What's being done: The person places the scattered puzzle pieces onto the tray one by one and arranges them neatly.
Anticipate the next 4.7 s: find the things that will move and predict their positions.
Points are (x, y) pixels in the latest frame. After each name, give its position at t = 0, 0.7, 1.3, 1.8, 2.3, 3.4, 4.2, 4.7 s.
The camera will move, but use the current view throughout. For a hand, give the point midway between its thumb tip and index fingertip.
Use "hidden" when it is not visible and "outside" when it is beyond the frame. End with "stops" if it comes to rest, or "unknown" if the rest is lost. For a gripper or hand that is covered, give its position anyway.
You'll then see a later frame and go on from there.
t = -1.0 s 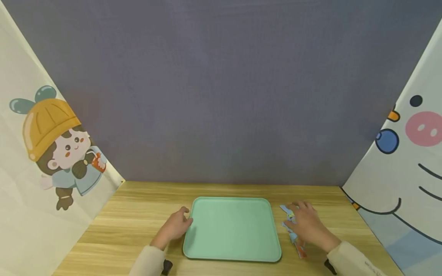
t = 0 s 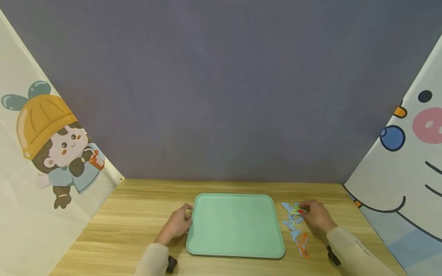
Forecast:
red, yellow and blue puzzle piece: (300, 209) (296, 202) (260, 199) (240, 201) (220, 206) (211, 206) stops
right hand: (304, 214) (300, 208) (263, 206) (241, 207) (222, 210) (214, 208) (251, 203) (284, 203)

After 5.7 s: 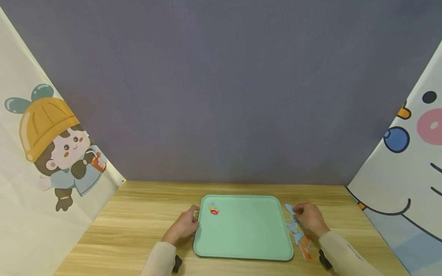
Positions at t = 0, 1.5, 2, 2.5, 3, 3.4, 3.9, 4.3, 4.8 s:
blue puzzle piece with pale yellow tip: (290, 210) (238, 208) (228, 208) stops
right hand: (298, 216) (242, 215) (232, 214) (231, 211) (253, 204) (275, 208) (294, 217) (299, 218) (296, 220)

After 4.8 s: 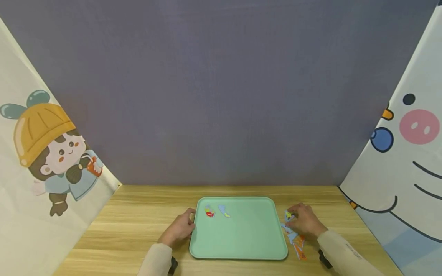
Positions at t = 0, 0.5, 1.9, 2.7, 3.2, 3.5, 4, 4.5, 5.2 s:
blue puzzle piece with yellow and dark spots: (289, 215) (289, 214) (284, 210) (271, 204) (251, 209) (245, 211) (240, 213) stops
right hand: (290, 220) (291, 218) (290, 215) (275, 214) (256, 217) (249, 218) (244, 220) (242, 219) (254, 212)

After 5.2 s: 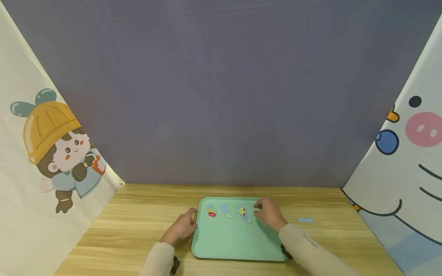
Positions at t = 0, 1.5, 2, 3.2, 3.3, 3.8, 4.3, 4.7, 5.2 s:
plain blue strip puzzle piece: (306, 220) (305, 220) (295, 215) (258, 210) (257, 210) (258, 212) stops
right hand: (257, 212) (311, 224) (301, 222) (262, 217) (262, 217) (262, 217) (278, 213) (294, 226) (290, 235)

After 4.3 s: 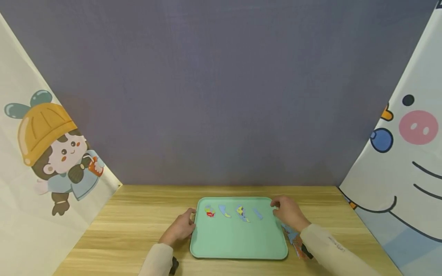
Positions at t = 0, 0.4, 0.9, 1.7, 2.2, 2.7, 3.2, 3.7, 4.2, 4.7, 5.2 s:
blue puzzle piece with small pink marks: (287, 228) (287, 228) (286, 228) (290, 223) (270, 224) (236, 226) (216, 230) (211, 231) stops
right hand: (275, 212) (292, 224) (288, 234) (293, 228) (270, 229) (236, 233) (217, 239) (212, 237) (217, 231) (241, 228) (262, 229)

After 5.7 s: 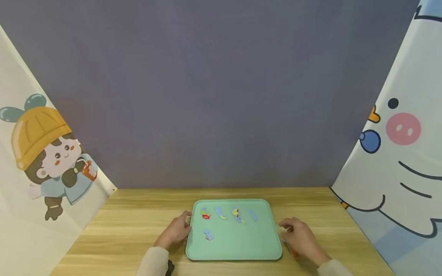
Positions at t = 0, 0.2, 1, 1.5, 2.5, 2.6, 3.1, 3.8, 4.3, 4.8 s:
blue triangular puzzle piece: (288, 237) (288, 237) (289, 232) (291, 229) (272, 223) (266, 223) (238, 226) (223, 230) stops
right hand: (283, 234) (291, 241) (289, 235) (294, 232) (271, 226) (265, 226) (237, 231) (225, 236) (227, 233) (248, 226)

